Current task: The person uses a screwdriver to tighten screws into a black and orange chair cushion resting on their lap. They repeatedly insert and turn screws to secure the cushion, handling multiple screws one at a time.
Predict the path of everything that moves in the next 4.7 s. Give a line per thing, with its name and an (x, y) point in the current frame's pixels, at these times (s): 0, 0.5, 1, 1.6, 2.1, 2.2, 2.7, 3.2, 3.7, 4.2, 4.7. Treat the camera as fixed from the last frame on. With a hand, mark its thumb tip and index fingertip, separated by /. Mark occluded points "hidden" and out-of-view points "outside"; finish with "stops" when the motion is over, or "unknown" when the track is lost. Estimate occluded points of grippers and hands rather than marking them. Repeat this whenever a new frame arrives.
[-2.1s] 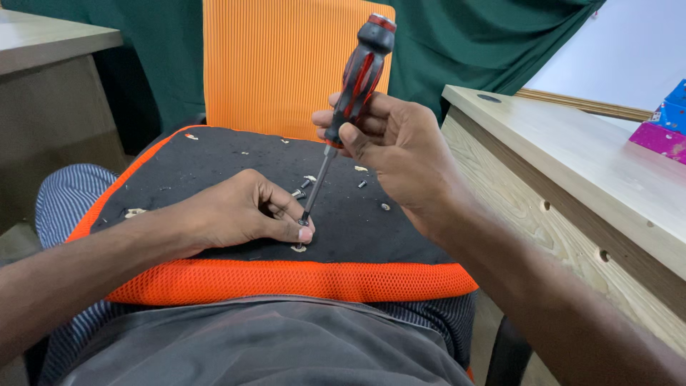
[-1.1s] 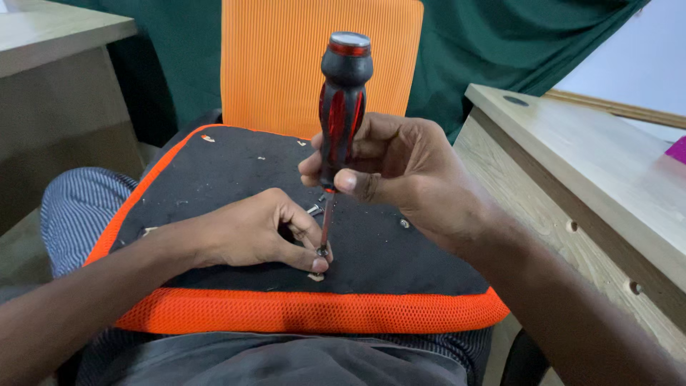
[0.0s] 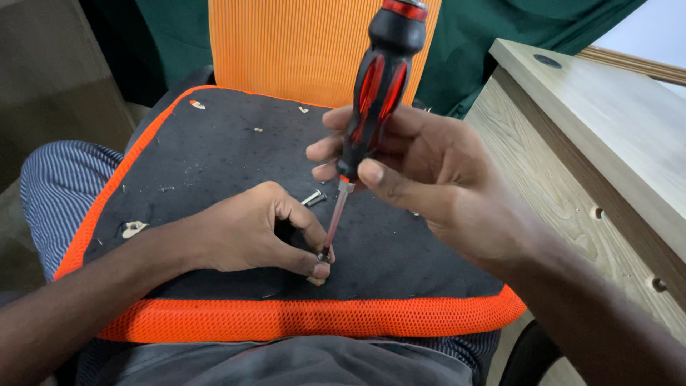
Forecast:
black and red screwdriver: (368, 120) (373, 130) (392, 122) (392, 122) (395, 122) (390, 120) (389, 120) (379, 121) (383, 122) (397, 132) (404, 136)
left hand: (325, 274)/(321, 276) (324, 275)/(325, 273) (329, 275)/(325, 274) (327, 273)/(325, 275) (325, 274)/(330, 268) (326, 274)/(326, 272) (327, 276)/(323, 273) (324, 274)/(329, 267) (325, 271)/(325, 268) (328, 271)/(326, 266) (332, 271)/(334, 265)
right hand: (356, 174)/(337, 125) (362, 193)/(332, 142) (371, 170)/(350, 132) (379, 162)/(358, 121) (381, 154)/(370, 116) (379, 161)/(365, 114) (378, 168)/(366, 117) (373, 158)/(355, 115) (372, 164)/(362, 115) (387, 162)/(374, 126) (394, 158)/(384, 121)

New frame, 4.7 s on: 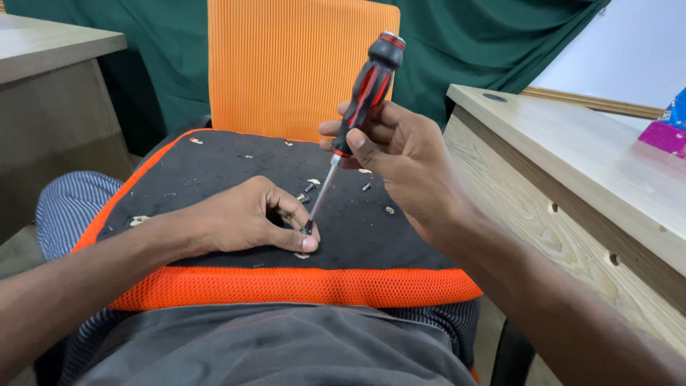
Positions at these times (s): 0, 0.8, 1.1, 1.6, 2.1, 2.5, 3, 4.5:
black and red screwdriver: (357, 118) (334, 109) (342, 111) (344, 112) (345, 110) (339, 109) (347, 119) (356, 121)
left hand: (313, 248)/(315, 247) (305, 242)/(310, 238) (308, 240)/(310, 239) (312, 240)/(309, 242) (315, 242)/(313, 241) (312, 234)/(294, 234) (305, 234)/(289, 236) (298, 235)/(303, 229)
right hand: (350, 132)/(342, 111) (325, 134)/(317, 106) (322, 140)/(324, 116) (332, 128)/(325, 104) (323, 135)/(329, 124) (323, 140)/(326, 119) (332, 143)/(335, 124) (336, 153)/(343, 139)

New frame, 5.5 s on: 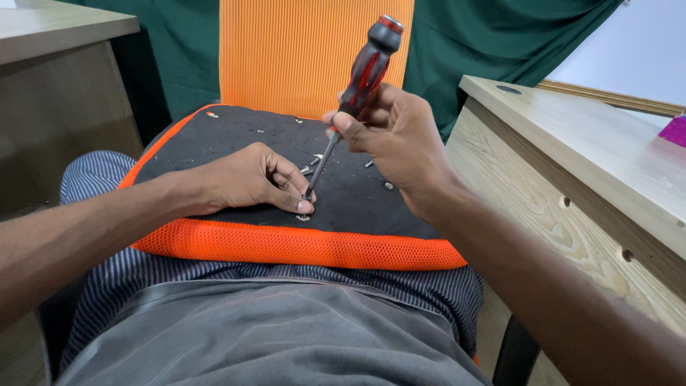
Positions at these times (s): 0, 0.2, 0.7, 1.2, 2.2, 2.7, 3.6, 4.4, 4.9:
right hand: (341, 119)/(344, 106) (343, 106)/(338, 103) (344, 112)/(338, 91) (343, 104)/(342, 81) (338, 104)/(337, 90) (338, 122)/(346, 109) (331, 124)/(351, 111) (338, 117)/(346, 102) (339, 118)/(349, 107)

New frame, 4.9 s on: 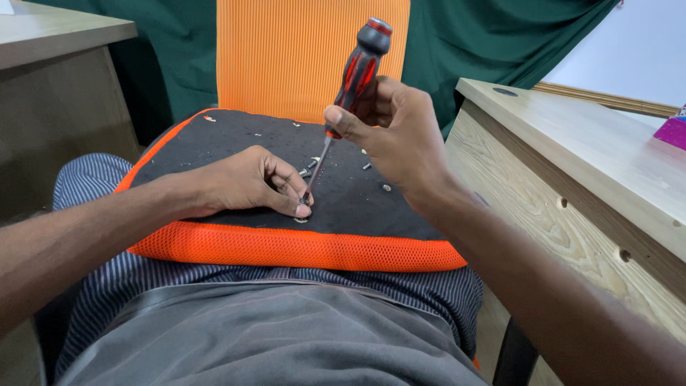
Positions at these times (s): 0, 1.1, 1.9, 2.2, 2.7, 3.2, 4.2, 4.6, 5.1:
right hand: (338, 121)/(347, 110) (338, 107)/(331, 89) (333, 117)/(345, 106) (344, 110)/(346, 95) (345, 121)/(346, 104) (348, 121)/(354, 112) (347, 108)/(344, 100) (341, 111)/(345, 103) (343, 97)/(338, 89)

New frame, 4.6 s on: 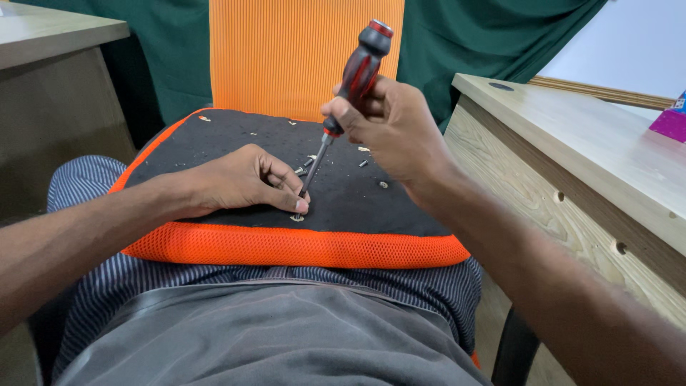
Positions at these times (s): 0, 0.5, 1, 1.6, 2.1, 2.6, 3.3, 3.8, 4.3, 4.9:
black and red screwdriver: (347, 99) (345, 98) (345, 101) (353, 105) (346, 103) (350, 106) (333, 101) (335, 103) (345, 106) (347, 107)
right hand: (334, 108)/(338, 99) (335, 93)/(331, 85) (336, 102)/(330, 91) (333, 111)/(348, 112) (332, 114)/(342, 110) (329, 119)/(341, 106) (335, 127)/(328, 100) (326, 122)/(341, 101) (326, 121)/(337, 113) (336, 104)/(325, 94)

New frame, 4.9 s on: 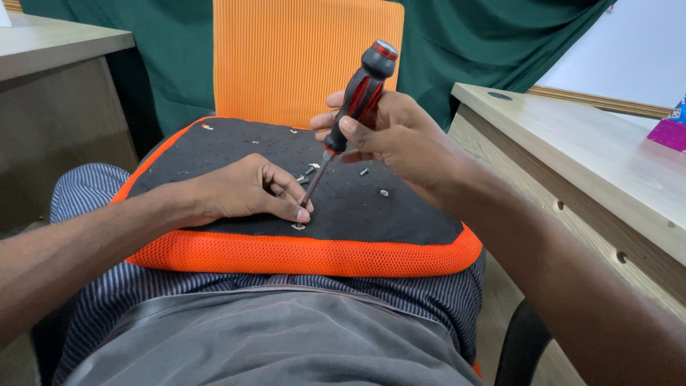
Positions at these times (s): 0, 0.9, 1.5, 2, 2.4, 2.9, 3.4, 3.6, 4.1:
right hand: (339, 114)/(329, 103) (341, 116)/(329, 105) (348, 117)/(348, 110) (341, 128)/(347, 114) (349, 132)/(342, 106) (346, 128)/(334, 102) (342, 132)/(339, 109) (344, 132)/(354, 122) (348, 134)/(365, 132)

